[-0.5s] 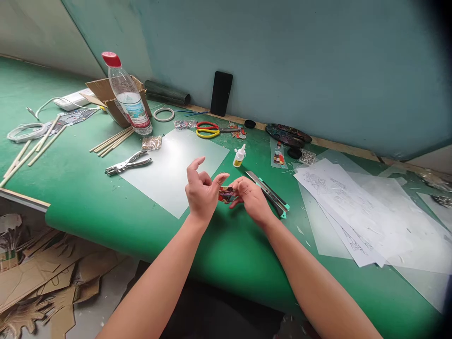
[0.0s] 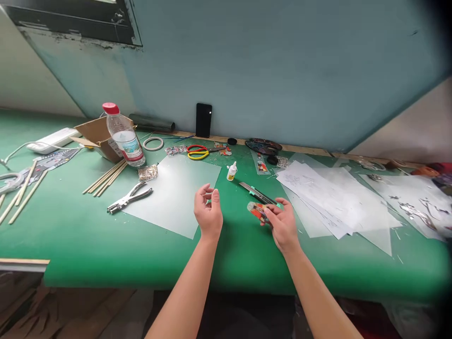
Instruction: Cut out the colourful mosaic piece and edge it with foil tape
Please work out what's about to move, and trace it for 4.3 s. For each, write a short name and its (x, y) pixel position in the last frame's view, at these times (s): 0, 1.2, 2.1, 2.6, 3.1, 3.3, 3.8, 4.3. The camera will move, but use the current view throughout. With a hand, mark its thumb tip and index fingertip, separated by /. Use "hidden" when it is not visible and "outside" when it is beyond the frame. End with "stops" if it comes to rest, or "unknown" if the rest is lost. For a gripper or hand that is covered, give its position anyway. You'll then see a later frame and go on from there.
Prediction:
left hand: (216, 190)/(210, 186) (238, 203)/(234, 204) (235, 202)/(233, 196) (232, 200)/(232, 198) (224, 195)/(231, 195) (217, 193)/(230, 194) (214, 193)/(225, 194) (219, 195)/(228, 194)
right hand: (263, 208)/(274, 202) (286, 213)/(279, 216) (282, 203)/(280, 208) (281, 203)/(278, 208) (278, 205)/(276, 209) (278, 203)/(275, 208) (276, 205)/(271, 207) (256, 214)/(260, 205)

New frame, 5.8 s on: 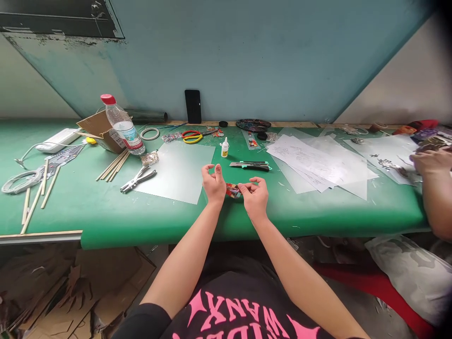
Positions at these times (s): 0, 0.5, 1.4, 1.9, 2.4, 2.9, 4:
colourful mosaic piece: (233, 191) (231, 190) (234, 182) (235, 186) (230, 184) stops
left hand: (217, 163)/(214, 167) (216, 163)/(213, 168) (215, 166)/(214, 167) (224, 167)/(220, 166) (220, 167)/(223, 168) (216, 166)/(219, 176) (224, 166)/(223, 172)
right hand: (240, 183)/(251, 182) (236, 185)/(244, 181) (238, 182)/(248, 175) (245, 179)/(250, 176) (253, 173)/(257, 175) (250, 173)/(251, 175) (249, 174)/(251, 176)

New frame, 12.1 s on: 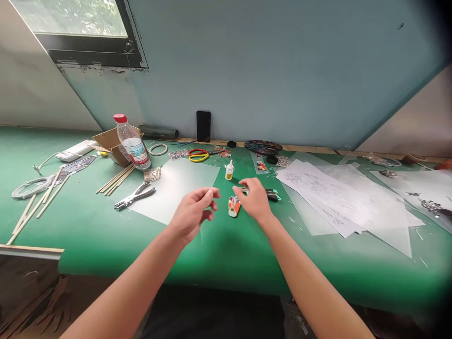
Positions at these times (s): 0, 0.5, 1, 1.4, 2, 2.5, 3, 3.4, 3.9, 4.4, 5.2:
left hand: (218, 190)/(218, 195) (244, 171)/(248, 174) (246, 179)/(249, 175) (244, 178)/(248, 178) (243, 179)/(249, 176) (242, 180)/(247, 179) (238, 174)/(240, 177) (239, 173)/(235, 179) (242, 176)/(239, 183) (242, 176)/(240, 184) (237, 183)/(238, 188)
right hand: (233, 189)/(238, 187) (249, 173)/(245, 173) (251, 176)/(247, 179) (253, 177)/(250, 181) (250, 177)/(245, 178) (252, 178)/(249, 182) (257, 175)/(254, 176) (246, 181)/(247, 182) (247, 180)/(241, 179) (246, 180)/(242, 182) (244, 183)/(240, 185)

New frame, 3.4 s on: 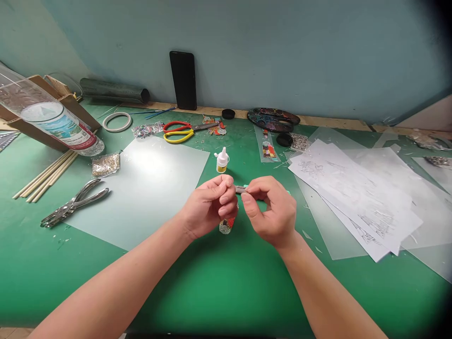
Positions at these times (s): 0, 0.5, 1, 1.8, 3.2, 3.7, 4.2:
left hand: (235, 182)/(227, 189) (239, 186)/(233, 195) (240, 186)/(235, 195) (232, 190)/(233, 196) (234, 191)/(229, 191) (232, 194)/(213, 204) (234, 196)/(214, 205)
right hand: (246, 194)/(248, 198) (247, 191)/(237, 190) (246, 190)/(239, 192) (242, 192)/(235, 194) unknown

